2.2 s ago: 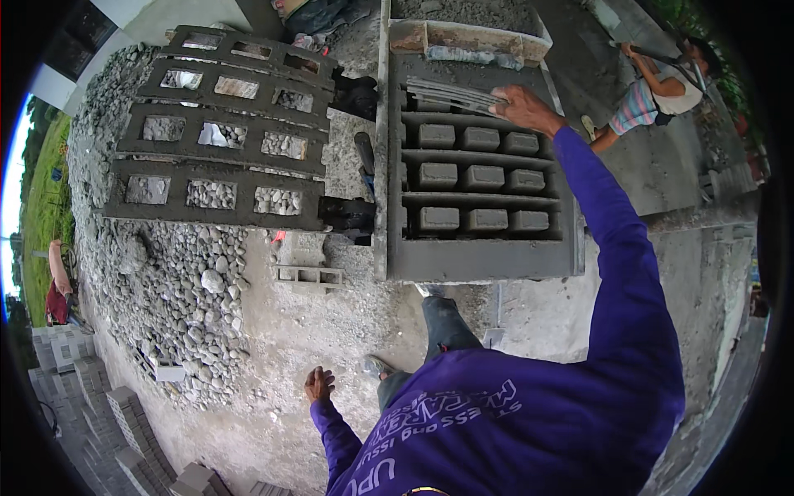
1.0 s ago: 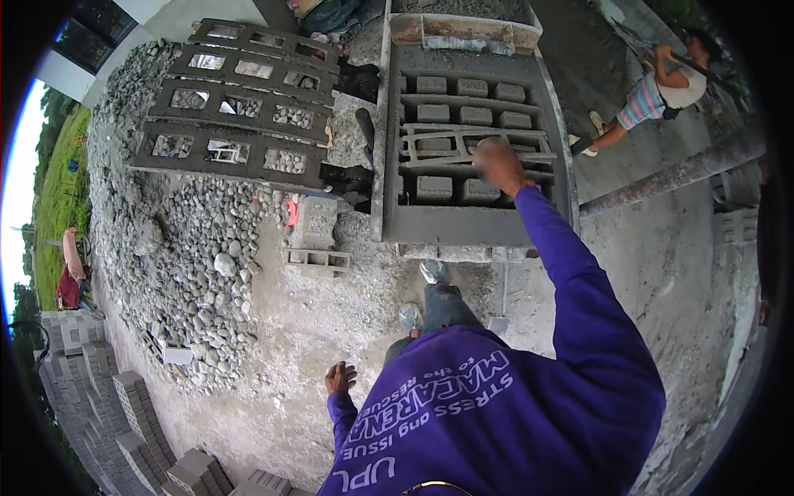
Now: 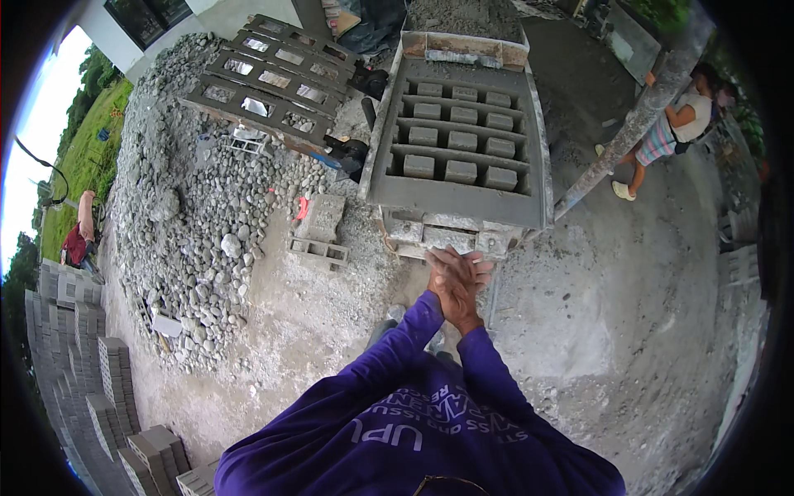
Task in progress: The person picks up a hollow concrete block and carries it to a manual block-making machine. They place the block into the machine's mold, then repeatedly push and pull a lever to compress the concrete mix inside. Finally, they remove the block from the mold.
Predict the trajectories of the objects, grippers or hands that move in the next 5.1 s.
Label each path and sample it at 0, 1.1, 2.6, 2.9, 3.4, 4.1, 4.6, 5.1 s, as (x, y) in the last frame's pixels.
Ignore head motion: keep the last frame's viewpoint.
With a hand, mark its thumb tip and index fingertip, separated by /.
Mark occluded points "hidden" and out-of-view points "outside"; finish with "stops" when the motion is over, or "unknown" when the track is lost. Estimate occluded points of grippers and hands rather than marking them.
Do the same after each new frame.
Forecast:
metal concrete feed box with handle: (465, 25) (469, 37) (468, 108) (484, 102) (470, 104) stops
left hand: (443, 250)/(465, 255) (486, 63)/(471, 64) (480, 193)/(460, 189) (472, 174)/(472, 172) (449, 110)/(446, 94) (498, 140)/(504, 130) (493, 170)/(505, 165) (516, 152)/(522, 150)
right hand: (433, 278)/(434, 252) (549, 204)/(548, 227) (544, 257)/(538, 265) (662, 260)/(661, 257) (733, 117)/(736, 119) (658, 63)/(687, 76) (650, 61)/(669, 77) (652, 61)/(668, 75)

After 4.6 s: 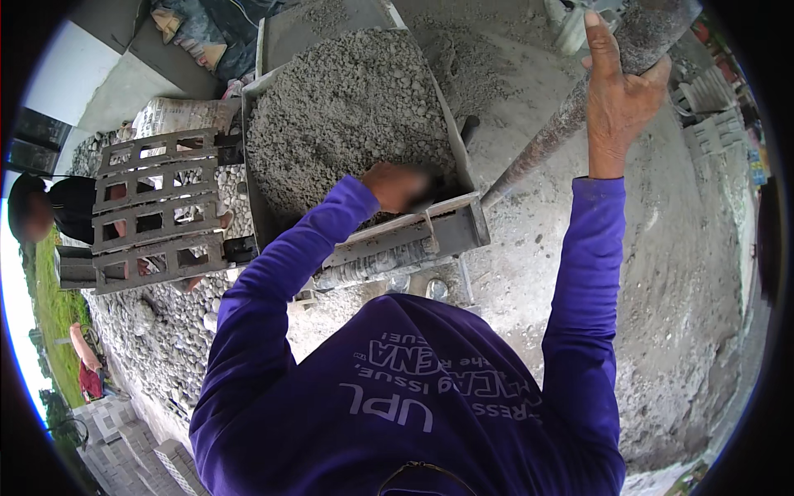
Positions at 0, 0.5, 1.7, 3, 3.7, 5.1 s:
metal concrete feed box with handle: (351, 136) (351, 136) (351, 136) (356, 136) (354, 150) (358, 159)
left hand: (400, 203)/(413, 190) (418, 178)/(425, 169) (338, 242)/(327, 235) (331, 232)/(308, 228) (318, 226)/(296, 233) (330, 252)/(305, 253)

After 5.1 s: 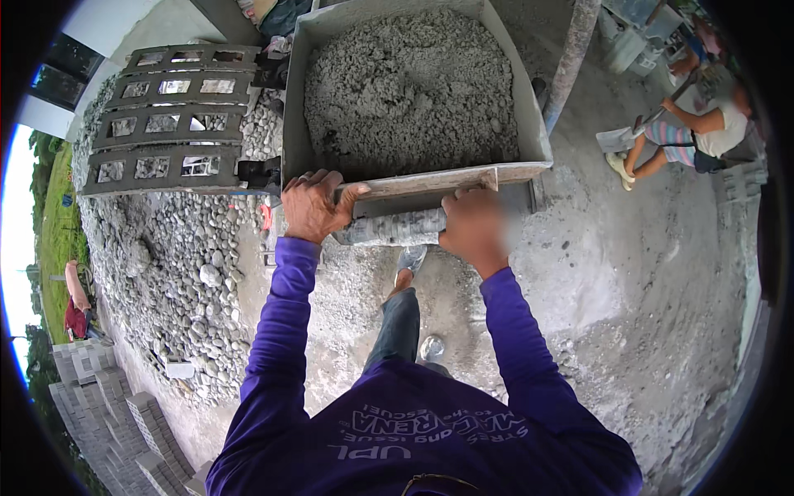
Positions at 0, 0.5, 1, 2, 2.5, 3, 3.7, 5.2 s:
metal concrete feed box with handle: (412, 102) (398, 10) (403, 28) (404, 49) (404, 38) (414, 102) (409, 102) (409, 85)
left hand: (367, 186)/(336, 186) (358, 30)/(331, 31) (366, 79)/(333, 82) (359, 76)/(334, 80) (365, 84)/(330, 90) (367, 201)/(335, 189) (364, 196)/(332, 190) (363, 167)/(328, 164)
right hand: (455, 222)/(453, 212) (431, 61)/(426, 50) (451, 117)/(448, 114) (443, 117)/(438, 103) (446, 124)/(443, 122) (450, 236)/(448, 225) (449, 229)/(445, 215) (447, 208)/(443, 192)

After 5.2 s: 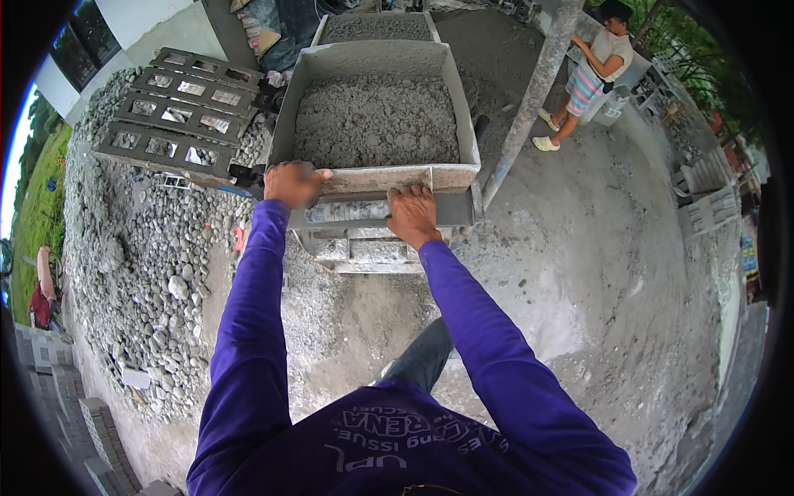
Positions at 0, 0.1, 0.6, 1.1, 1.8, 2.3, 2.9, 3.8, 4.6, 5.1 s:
metal concrete feed box with handle: (378, 118) (379, 118) (375, 124) (378, 42) (383, 135) (379, 107) (380, 68) (380, 95) (377, 148) (385, 128)
left hand: (333, 170)/(306, 171) (333, 173)/(304, 173) (333, 194)/(309, 195) (347, 63)/(325, 66) (334, 215)/(306, 222) (337, 145)/(311, 151) (345, 104)/(319, 107) (338, 129)/(313, 135) (338, 225)/(311, 218) (331, 188)/(305, 186)
right hand: (399, 215)/(396, 201) (399, 215)/(398, 202) (399, 237)/(399, 224) (400, 91)/(397, 88) (405, 259)/(404, 249) (399, 189)/(399, 178) (405, 142)/(403, 141) (401, 172)/(399, 160) (401, 254)/(402, 245) (395, 229)/(393, 220)

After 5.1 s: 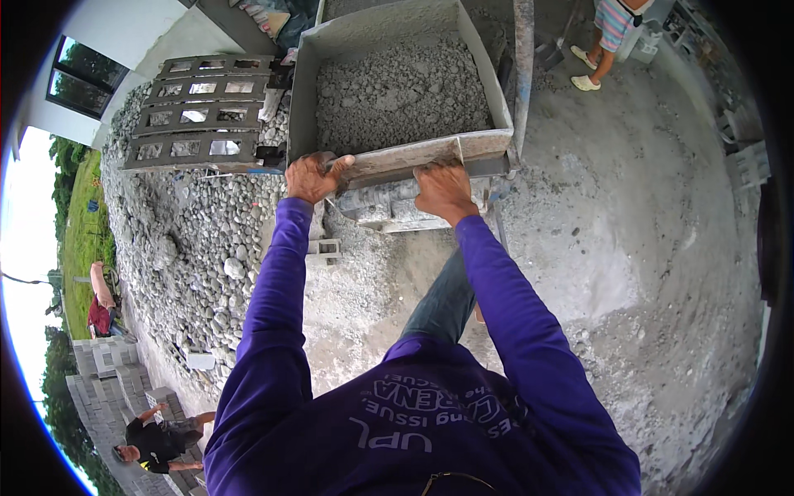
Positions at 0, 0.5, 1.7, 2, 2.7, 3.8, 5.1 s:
metal concrete feed box with handle: (399, 89) (401, 88) (401, 77) (400, 77) (399, 79) (385, 42) (380, 14)
left hand: (354, 160)/(330, 161) (345, 160)/(326, 157) (351, 147)/(327, 141) (352, 146)/(328, 143) (360, 149)/(333, 145) (354, 91)/(330, 95) (358, 53)/(332, 65)
right hand: (427, 192)/(425, 183) (413, 188)/(413, 176) (429, 172)/(424, 164) (429, 169)/(424, 160) (434, 177)/(429, 162) (427, 122)/(425, 117) (421, 77)/(419, 76)

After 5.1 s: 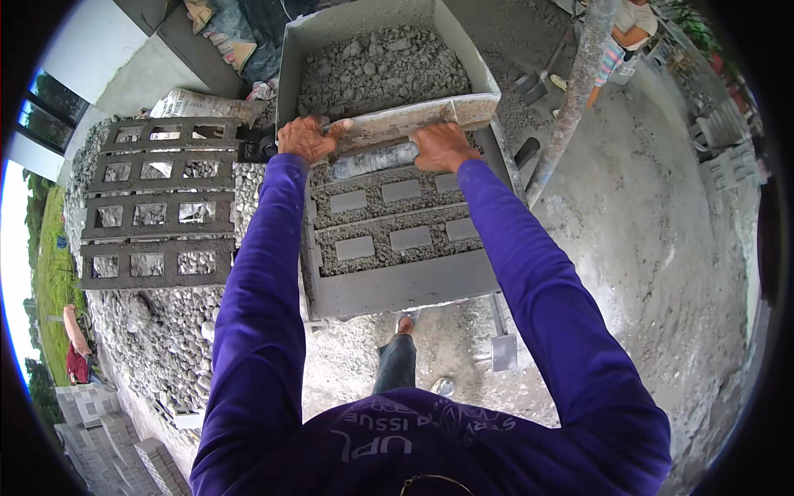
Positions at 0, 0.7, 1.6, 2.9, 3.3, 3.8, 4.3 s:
metal concrete feed box with handle: (382, 68) (413, 205) (390, 100) (381, 54) (411, 206) (409, 180) (402, 177)
left hand: (356, 124)/(319, 133) (377, 310)/(343, 309) (359, 177)/(317, 181) (352, 94)/(313, 104) (380, 299)/(344, 293) (372, 276)/(345, 271) (402, 244)/(391, 228)
right hand: (431, 155)/(426, 151) (460, 326)/(457, 312) (441, 209)/(436, 204) (424, 125)/(419, 118) (459, 327)/(458, 316) (454, 297)/(448, 280) (458, 301)/(451, 284)

